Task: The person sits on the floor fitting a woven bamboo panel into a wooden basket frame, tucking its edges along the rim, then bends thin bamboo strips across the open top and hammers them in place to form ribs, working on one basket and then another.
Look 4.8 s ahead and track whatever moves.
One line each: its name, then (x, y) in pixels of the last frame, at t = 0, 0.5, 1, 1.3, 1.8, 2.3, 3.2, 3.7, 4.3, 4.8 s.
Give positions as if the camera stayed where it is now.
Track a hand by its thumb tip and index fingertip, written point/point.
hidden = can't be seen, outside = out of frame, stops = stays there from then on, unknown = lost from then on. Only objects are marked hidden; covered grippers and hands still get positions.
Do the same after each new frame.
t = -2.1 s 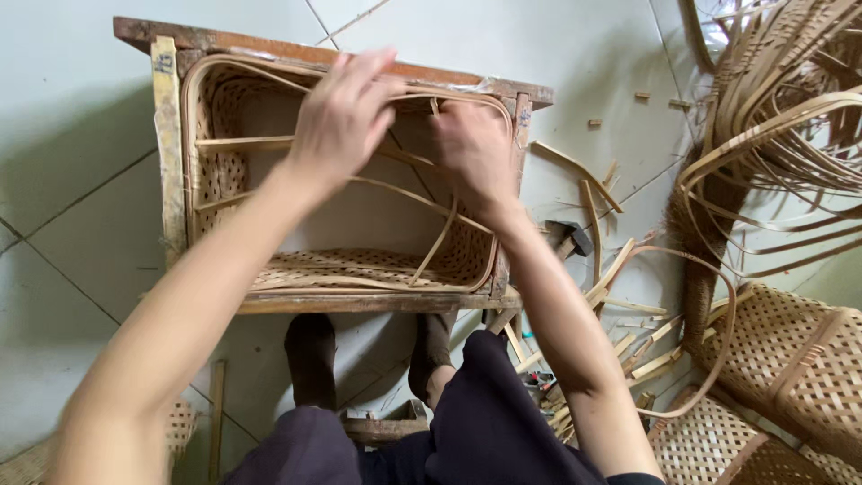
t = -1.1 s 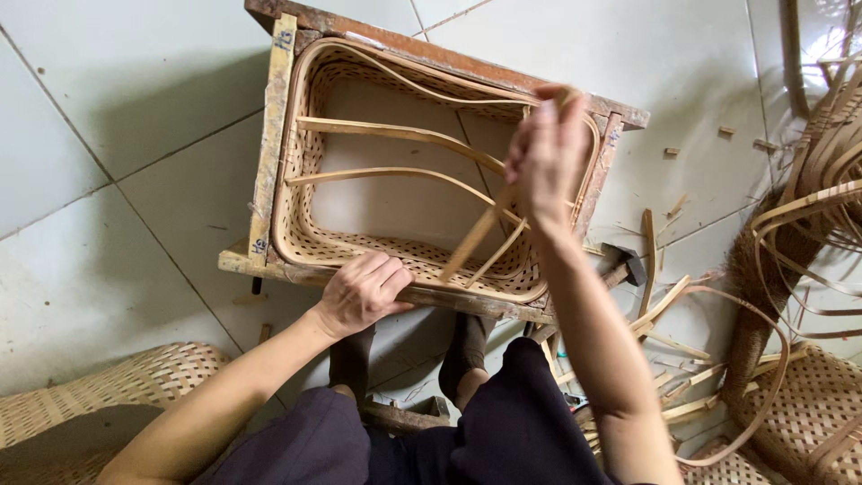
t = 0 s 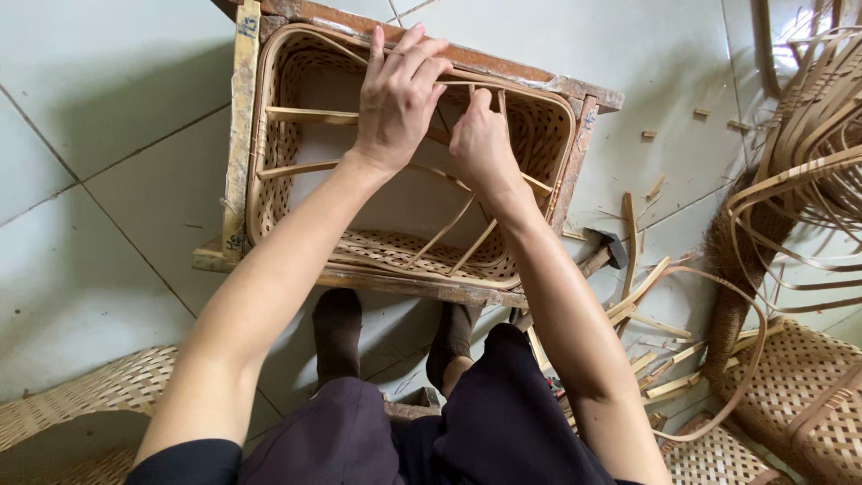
wooden frame with woven bamboo basket: (407, 159) (407, 159) (407, 159) (407, 159) (412, 155) (408, 193) (424, 181) stops
thin bamboo rib strip: (471, 199) (470, 180) (453, 225) stops
thin bamboo rib strip: hidden hidden hidden hidden hidden hidden (493, 203) (450, 208) (455, 205) (443, 203)
left hand: (439, 84)/(444, 70) (409, 76)/(412, 59) (382, 73)/(389, 57) (384, 85)/(392, 68) (343, 290)/(349, 250) (381, 324)/(381, 291) (403, 312)/(390, 283) (417, 295)/(396, 256) (410, 87)/(409, 75) (387, 89)/(387, 75)
right hand: (462, 115)/(472, 111) (451, 100)/(472, 78) (416, 81)/(425, 21) (405, 109)/(412, 42) (380, 287)/(366, 248) (450, 285)/(446, 264) (548, 88)/(543, 89) (464, 101)/(459, 105) (445, 118)/(447, 115) (421, 121)/(436, 100)

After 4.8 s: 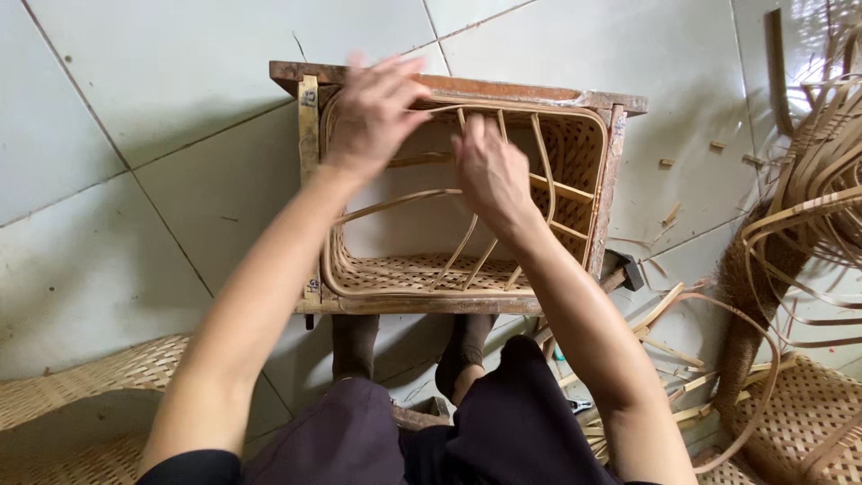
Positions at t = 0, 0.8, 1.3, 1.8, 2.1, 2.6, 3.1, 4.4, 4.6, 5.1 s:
thin bamboo rib strip: hidden hidden hidden hidden hidden hidden hidden (732, 240) (564, 208) (443, 204)
left hand: (427, 109)/(428, 96) (401, 101)/(405, 97) (397, 96)/(403, 95) (401, 101)/(407, 95) (401, 98)/(405, 97) (397, 95)/(403, 95) (381, 100)/(389, 100) (385, 123)/(390, 110) (402, 114)/(400, 101) (415, 105)/(414, 93)
right hand: (456, 139)/(472, 120) (432, 110)/(431, 61) (430, 107)/(429, 60) (432, 109)/(428, 61) (435, 107)/(427, 63) (430, 101)/(426, 65) (424, 106)/(412, 67) (774, 201)/(760, 187) (620, 120)/(603, 104) (453, 108)/(443, 116)

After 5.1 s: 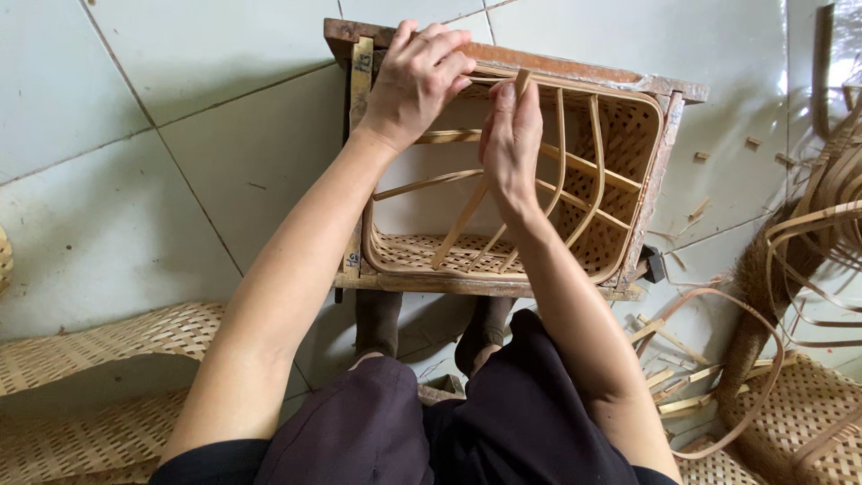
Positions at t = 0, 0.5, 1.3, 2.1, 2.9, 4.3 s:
thin bamboo rib strip: (498, 234) (498, 234) (498, 234) (498, 234) (501, 217) (511, 172)
claw hammer with wooden handle: (646, 267) (646, 267) (646, 267) (646, 267) (646, 267) (710, 264)
left hand: (463, 80)/(465, 67) (464, 78)/(463, 63) (457, 68)/(458, 61) (475, 78)/(471, 76) (484, 76)/(484, 76) (372, 225)/(341, 168)
right hand: (505, 86)/(492, 93) (484, 110)/(489, 112) (471, 109)/(476, 106) (493, 128)/(508, 89) (487, 108)/(492, 110) (678, 265)/(685, 253)

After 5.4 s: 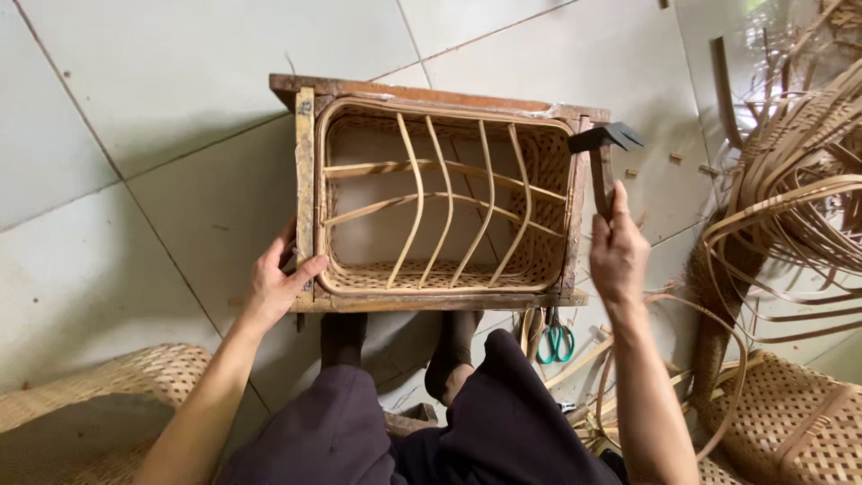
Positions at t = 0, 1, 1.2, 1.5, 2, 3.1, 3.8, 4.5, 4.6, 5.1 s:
wooden frame with woven bamboo basket: (442, 197) (442, 197) (442, 197) (442, 197) (442, 197) (442, 197) (455, 202) (441, 151) (440, 173) (442, 162)
thin bamboo rib strip: (528, 205) (528, 205) (528, 205) (528, 205) (528, 205) (528, 205) (541, 220) (486, 175) (482, 181) (479, 181)
thin bamboo rib strip: (492, 202) (492, 202) (492, 202) (492, 202) (492, 202) (492, 202) (500, 220) (459, 179) (454, 182) (452, 182)
thin bamboo rib strip: (450, 199) (450, 199) (450, 199) (450, 199) (450, 199) (450, 199) (455, 216) (433, 168) (429, 172) (420, 164)
thin bamboo rib strip: (420, 197) (420, 197) (420, 197) (420, 197) (420, 197) (420, 197) (423, 212) (409, 166) (406, 170) (399, 164)
claw hammer with wooden handle: (603, 175) (560, 334) (497, 329) (442, 321) (348, 302) (626, 193) (616, 186) (616, 186) (616, 186) (608, 204)
left hand: (322, 259)/(298, 216) (327, 278)/(298, 230) (329, 276)/(298, 229) (302, 248)/(300, 228) (273, 241)/(307, 228) (291, 213)/(299, 185) (290, 214)/(285, 179) (280, 195)/(275, 175) (285, 210)/(281, 192) (323, 180)/(281, 138)
right hand: (601, 217)/(626, 182) (556, 363)/(568, 336) (522, 362)/(519, 324) (478, 354)/(460, 306) (418, 316)/(383, 282) (609, 217)/(631, 210) (575, 233)/(573, 224) (579, 207)/(582, 199) (572, 216)/(574, 207) (604, 212)/(627, 206)

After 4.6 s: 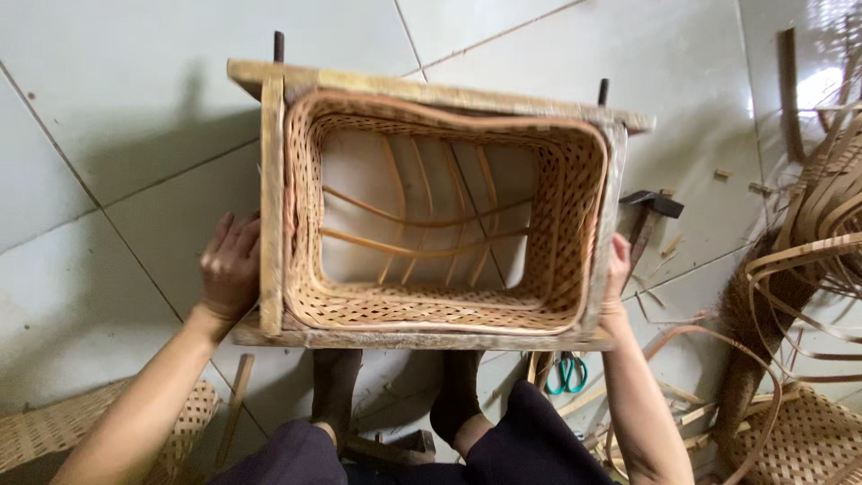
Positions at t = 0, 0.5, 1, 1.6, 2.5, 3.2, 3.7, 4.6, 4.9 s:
wooden frame with woven bamboo basket: (442, 213) (439, 219) (435, 214) (437, 218) (409, 215) (409, 214) (435, 223) (452, 217) (451, 222)
thin bamboo rib strip: (461, 213) (459, 212) (459, 212) (459, 212) (459, 212) (459, 212) (459, 212) (467, 196) (468, 198)
thin bamboo rib strip: (430, 210) (418, 203) (418, 203) (418, 203) (418, 203) (418, 203) (418, 203) (435, 192) (433, 193)
thin bamboo rib strip: (403, 207) (394, 202) (394, 202) (394, 202) (394, 202) (394, 202) (394, 202) (408, 190) (409, 190)
claw hammer with wooden handle: (644, 232) (643, 234) (734, 323) (566, 334) (435, 306) (401, 255) (621, 270) (626, 247) (626, 247)
left hand: (273, 238)/(268, 218) (310, 214)/(260, 167) (313, 214)/(263, 170) (313, 215)/(258, 173) (306, 201)/(267, 158) (310, 188)/(267, 144) (318, 177)/(279, 139) (298, 219)/(299, 192) (293, 220)/(292, 188)
right hand: (598, 236)/(601, 225) (635, 228)/(663, 223) (845, 285)/(804, 289) (553, 347)/(566, 356) (402, 312)/(425, 312) (411, 227)/(409, 257) (646, 247)/(606, 258) (592, 218)/(602, 197) (586, 213)/(585, 207)

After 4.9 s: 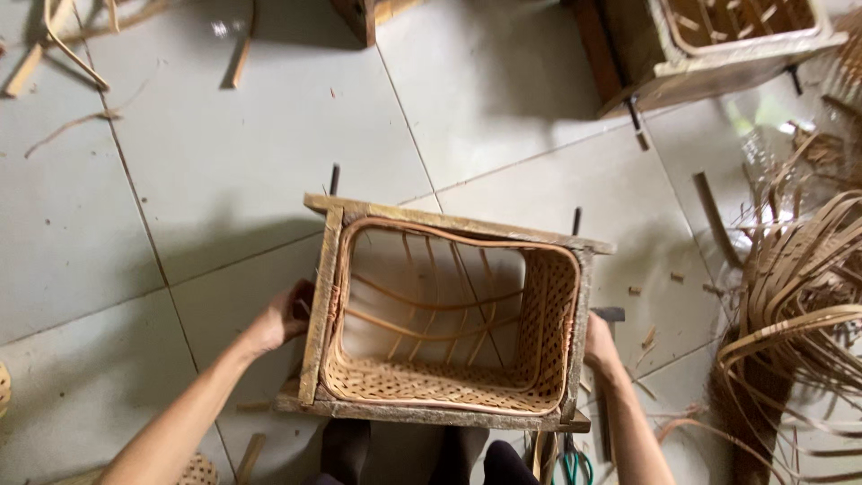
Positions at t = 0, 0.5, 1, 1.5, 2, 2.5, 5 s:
wooden frame with woven bamboo basket: (453, 318) (435, 306) (425, 305) (422, 304) (418, 300) (380, 254) (233, 191)
thin bamboo rib strip: (490, 307) (529, 246) (494, 303) (489, 307) (490, 285) (450, 272) hidden
thin bamboo rib strip: (465, 304) (486, 239) (462, 303) (457, 307) (459, 298) (419, 266) hidden
thin bamboo rib strip: (436, 299) (447, 234) (426, 304) (422, 307) (420, 298) (385, 263) (194, 148)
thin bamboo rib strip: (416, 296) (414, 231) (398, 300) (390, 317) (392, 296) (359, 258) (220, 179)
claw hammer with wooden handle: (606, 337) (606, 337) (606, 337) (606, 337) (606, 337) (606, 337) (689, 209)
left hand: (320, 318)/(322, 292) (274, 290)/(270, 263) (283, 283)/(285, 262) (437, 261)/(441, 219) (508, 351)/(527, 312) (491, 389)/(502, 378) unknown
right hand: (565, 319)/(564, 315) (607, 329)/(592, 312) (562, 316)/(540, 312) (542, 337)/(537, 320) (536, 355)/(542, 333) (552, 362)/(562, 344) (662, 196)/(644, 206)

